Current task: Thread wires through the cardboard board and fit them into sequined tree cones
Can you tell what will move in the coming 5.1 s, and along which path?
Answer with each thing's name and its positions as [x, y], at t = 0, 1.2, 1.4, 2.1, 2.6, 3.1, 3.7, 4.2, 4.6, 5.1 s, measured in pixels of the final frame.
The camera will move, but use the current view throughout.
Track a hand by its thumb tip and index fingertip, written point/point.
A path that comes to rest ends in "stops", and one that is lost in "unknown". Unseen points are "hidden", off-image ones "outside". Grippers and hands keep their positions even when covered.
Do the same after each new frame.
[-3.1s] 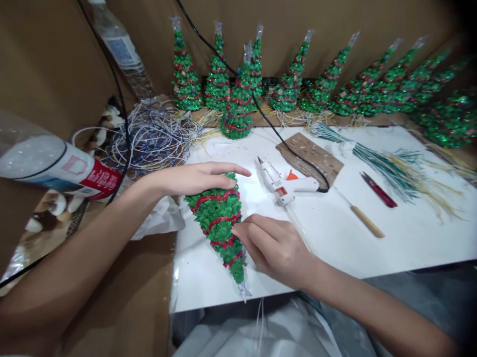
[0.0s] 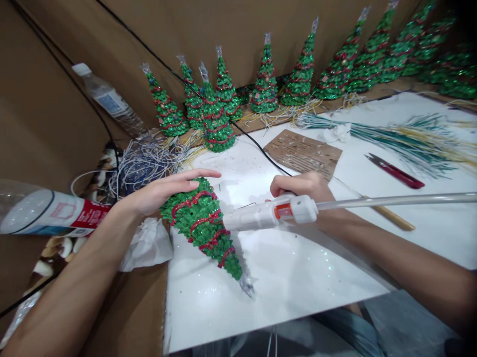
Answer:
white hot glue gun: [276, 212] [275, 222] [276, 224] [276, 225] [278, 224] [276, 226] [275, 225] [278, 220] [287, 182] [268, 172]
right hand: [272, 204]/[282, 202] [275, 199]/[281, 202] [275, 197]/[282, 201] [278, 196]/[284, 200] [272, 196]/[284, 200] [274, 200]/[284, 199] [281, 199]/[286, 201] [277, 196]/[287, 197] [318, 171]/[307, 166] [300, 170]/[286, 165]

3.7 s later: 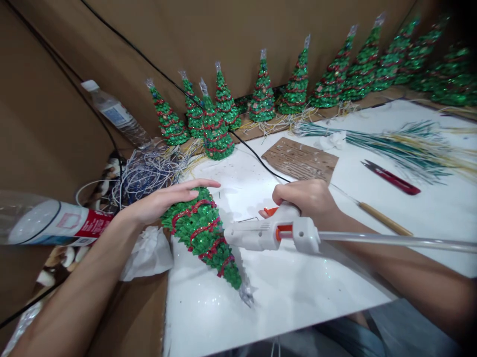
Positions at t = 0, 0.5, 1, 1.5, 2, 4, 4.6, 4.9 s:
green sequined tree cone with red trim: [203, 232] [199, 237] stops
white hot glue gun: [274, 233] [278, 246] [289, 205] [261, 187] [260, 191] stops
yellow wire with LED tip: hidden hidden hidden hidden hidden [404, 137] [366, 87] [279, 127]
right hand: [278, 207]/[283, 209] [275, 204]/[285, 205] [315, 180]/[304, 175] [298, 177]/[284, 173] [334, 156]/[318, 148] [377, 128]/[381, 123] [399, 13]/[383, 15] [308, 46]/[311, 34]

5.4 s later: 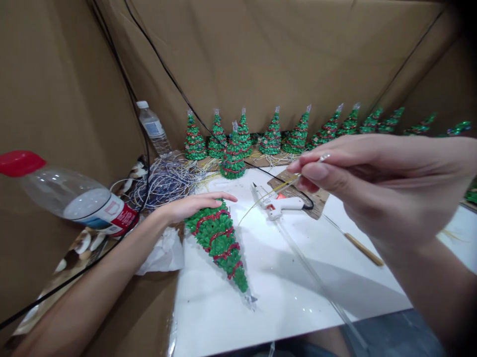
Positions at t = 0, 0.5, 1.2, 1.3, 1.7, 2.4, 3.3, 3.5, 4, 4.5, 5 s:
yellow wire with LED tip: [274, 191] [274, 194] [260, 205] [259, 203] [248, 202] [259, 205] [245, 202] [271, 202] [273, 252] [256, 272] [252, 277]
right hand: [302, 166]/[312, 162] [293, 174]/[305, 176] [259, 172]/[264, 178] [267, 158]/[262, 165] [241, 194]/[249, 178] [225, 220]/[224, 221] [213, 224]/[214, 219] [219, 221]/[217, 221] [225, 224]/[223, 231] [221, 236]/[229, 242] [219, 242]/[231, 249]

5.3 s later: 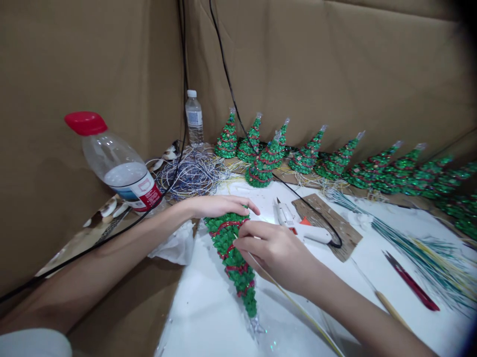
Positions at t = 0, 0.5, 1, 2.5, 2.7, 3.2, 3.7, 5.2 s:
yellow wire with LED tip: [287, 296] [309, 279] [289, 287] [253, 281] [249, 274] [240, 243] [239, 244] [247, 226]
right hand: [242, 244]/[240, 254] [251, 246]/[237, 242] [256, 260]/[241, 262] [249, 259]/[242, 267] [247, 256]/[243, 265] [246, 259]/[246, 269] [245, 249]/[250, 256] [243, 243]/[242, 248]

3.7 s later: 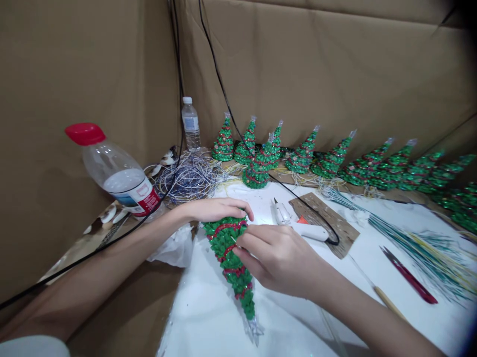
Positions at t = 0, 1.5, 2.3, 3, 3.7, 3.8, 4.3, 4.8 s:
yellow wire with LED tip: [235, 244] [243, 226] hidden hidden hidden hidden hidden hidden
left hand: [247, 217]/[254, 224] [248, 218]/[254, 226] [247, 218]/[255, 225] [247, 219]/[255, 226] [249, 217]/[257, 225] [247, 209]/[260, 220] [244, 212]/[257, 218] [232, 218]/[252, 216]
right hand: [240, 248]/[246, 255] [239, 243]/[239, 248] [235, 240]/[236, 248] [234, 240]/[233, 253] [236, 244]/[233, 247] [241, 241]/[235, 241] [236, 242]/[233, 242] [236, 241]/[233, 246]

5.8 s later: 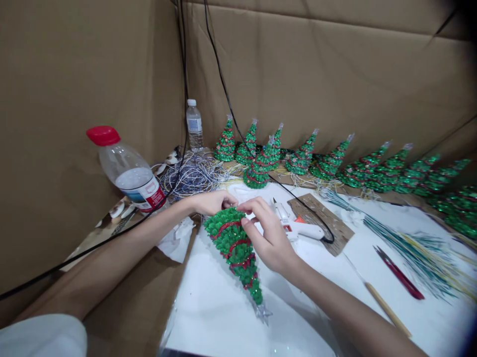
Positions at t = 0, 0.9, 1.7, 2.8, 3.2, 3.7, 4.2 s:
left hand: [230, 227]/[230, 219] [230, 226]/[227, 225] [231, 227]/[219, 224] [234, 228]/[218, 223] [235, 225]/[218, 224] [236, 226]/[219, 225] [231, 230]/[224, 227]
right hand: [245, 221]/[234, 215] [232, 227]/[222, 206] [230, 230]/[223, 205] [235, 231]/[224, 204] [235, 231]/[224, 204] [236, 231]/[224, 205] [241, 220]/[224, 206]

